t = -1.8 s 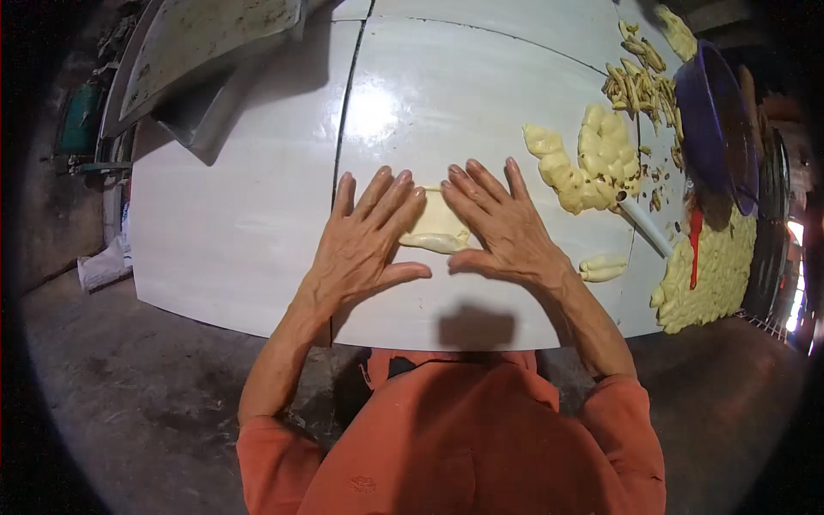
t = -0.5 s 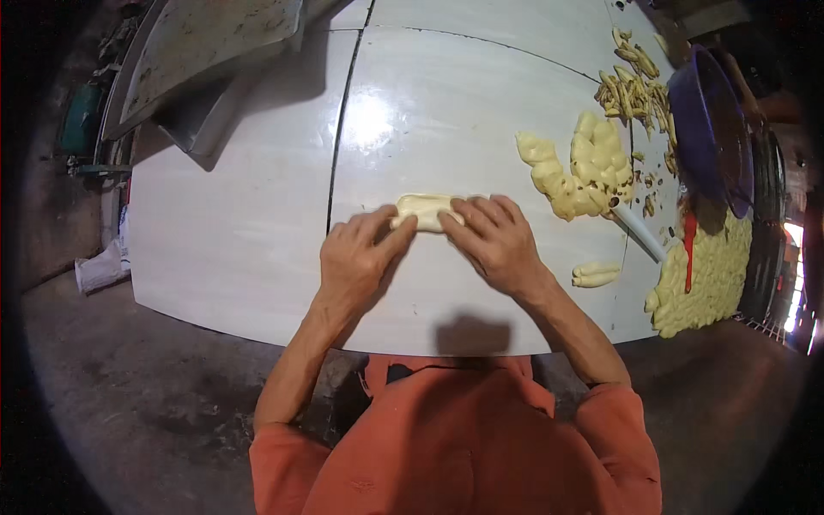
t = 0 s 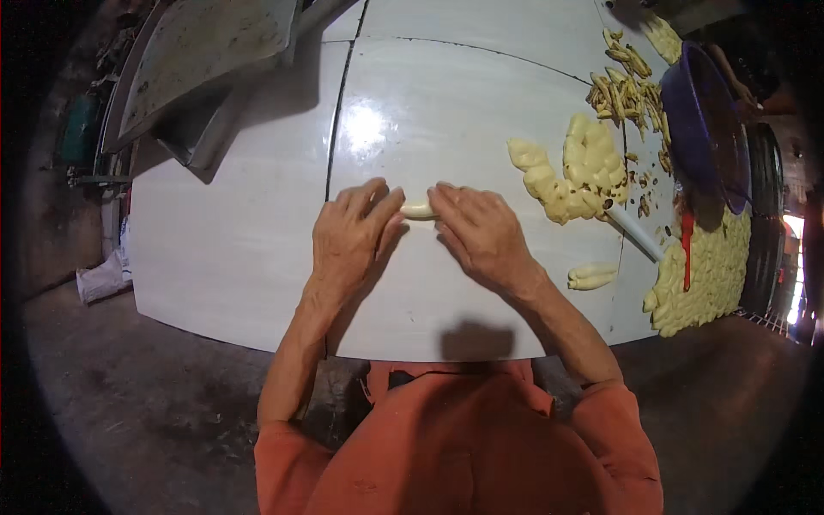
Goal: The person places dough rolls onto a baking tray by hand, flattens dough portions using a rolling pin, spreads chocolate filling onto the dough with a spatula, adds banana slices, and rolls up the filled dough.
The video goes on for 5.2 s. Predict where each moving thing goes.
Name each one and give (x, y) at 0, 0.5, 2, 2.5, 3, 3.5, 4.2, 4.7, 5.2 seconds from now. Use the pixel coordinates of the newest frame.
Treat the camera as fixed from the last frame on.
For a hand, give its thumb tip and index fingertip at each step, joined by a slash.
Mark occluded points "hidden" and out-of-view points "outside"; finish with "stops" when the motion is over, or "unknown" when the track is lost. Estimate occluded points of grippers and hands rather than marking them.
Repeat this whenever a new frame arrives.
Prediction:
filled dough roll: (417, 210) (475, 271) (577, 318) stops
dough portion: (525, 154) (525, 154) (552, 146) (678, 111) (451, 305) (450, 282) (456, 287) (453, 279) (453, 279)
white rolling pin: (633, 232) (633, 232) (633, 232) (633, 232) (633, 232) (633, 232) (630, 231) (454, 277) (456, 241)
left hand: (399, 218)/(399, 191) (448, 277)/(451, 262) (547, 177)/(530, 170) (530, 176)/(518, 154) (406, 265)/(389, 229) (453, 327)/(443, 277) (460, 349)/(451, 301) (430, 272)/(410, 230) (432, 209)/(419, 153)
right hand: (443, 225)/(434, 192) (493, 275)/(486, 257) (551, 154)/(544, 131) (668, 132)/(667, 100) (455, 303)/(441, 272) (449, 334)/(449, 274) (635, 252)/(644, 230) (470, 266)/(475, 222) (480, 267)/(478, 223)

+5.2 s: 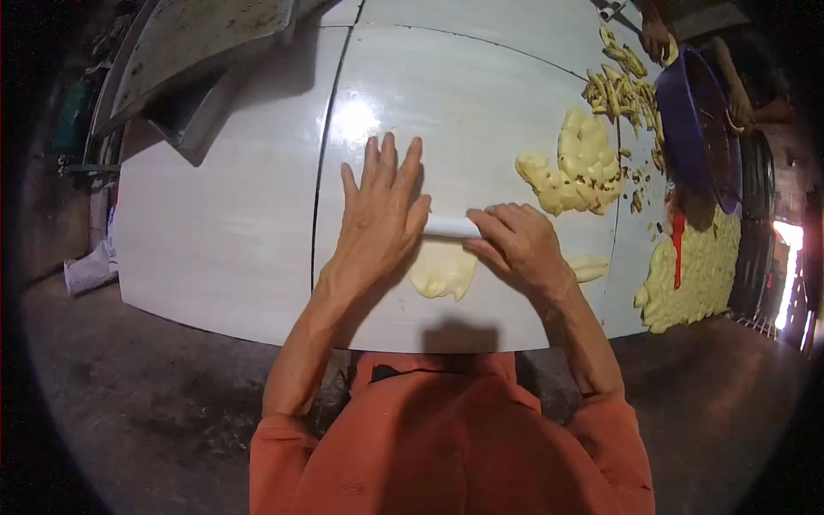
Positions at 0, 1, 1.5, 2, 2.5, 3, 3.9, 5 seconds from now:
white rolling pin: (449, 227) (457, 313) (450, 293) (438, 208) (606, 203) (627, 267) stops
red spatula: (677, 242) (677, 242) (677, 242) (677, 242) (677, 242) (677, 242) (733, 194) (708, 174)
left hand: (425, 195)/(414, 137) (432, 309)/(415, 271) (427, 302)/(414, 259) (409, 124)/(401, 91) (445, 266)/(423, 204) (401, 257)/(366, 208) (361, 292)/(301, 290) (335, 291)/(294, 291)
right hand: (472, 256)/(471, 211) (469, 311)/(466, 279) (472, 288)/(471, 250) (455, 206)/(451, 158) (602, 237)/(616, 215) (646, 247)/(648, 241) (729, 209)/(728, 200) (708, 174)/(698, 171)

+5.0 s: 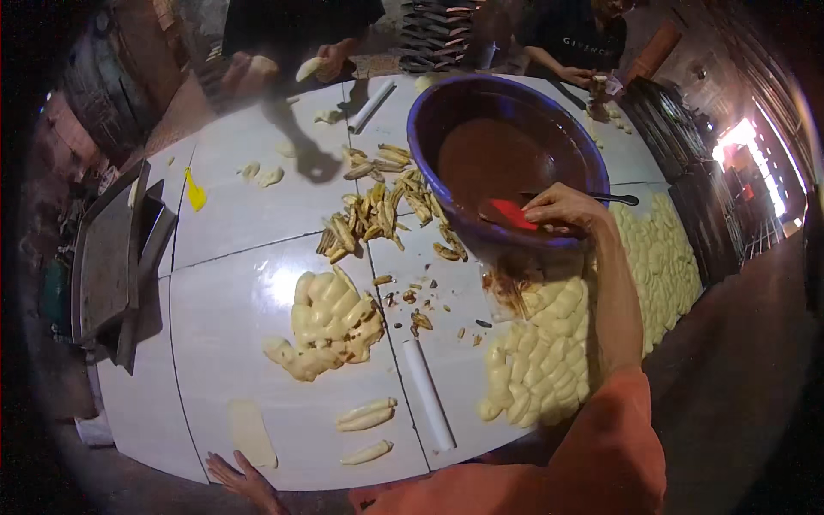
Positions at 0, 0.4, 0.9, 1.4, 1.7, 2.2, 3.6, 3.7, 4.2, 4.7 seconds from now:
red spatula: (519, 216) (385, 329) (263, 436) (268, 441) (264, 441) (282, 429) (520, 317) stops
banana slice: hidden hidden hidden hidden hidden hidden hidden hidden (381, 237) (261, 442)
left hand: (233, 452)/(209, 452) (249, 445)/(217, 446) (259, 446)/(224, 443) (260, 445)/(226, 442) unknown
right hand: (524, 214)/(520, 216) (405, 318)/(402, 307) (288, 432)/(276, 425) (299, 438)/(287, 428) (294, 435)/(281, 425) (305, 427)/(306, 414) (479, 281)/(489, 264) (425, 260)/(426, 243) (377, 244)/(380, 237) (270, 445)/(266, 436)

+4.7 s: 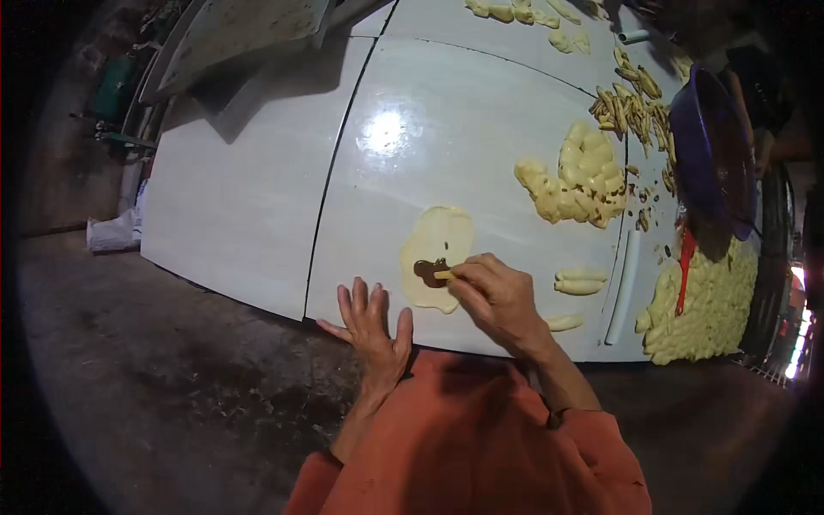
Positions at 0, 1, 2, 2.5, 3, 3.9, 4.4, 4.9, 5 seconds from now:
dough portion: (435, 256) (438, 250) (443, 238) (445, 232) (448, 236) (445, 212) (458, 215) (526, 301) (500, 297)
left hand: (400, 306)/(374, 281) (400, 256)/(402, 242) (415, 264)/(426, 246) (414, 250)/(425, 233) (438, 257)/(443, 200) (422, 218)/(429, 191) (437, 215)/(440, 199) (495, 305)/(509, 290) (472, 298)/(489, 282)
right hand: (458, 282)/(459, 269) (468, 274)/(467, 262) (460, 267)/(463, 248) (464, 259)/(468, 238) (451, 254)/(464, 205) (472, 225)/(470, 199) (489, 222)/(484, 206) (548, 307)/(545, 292) (523, 305)/(520, 288)

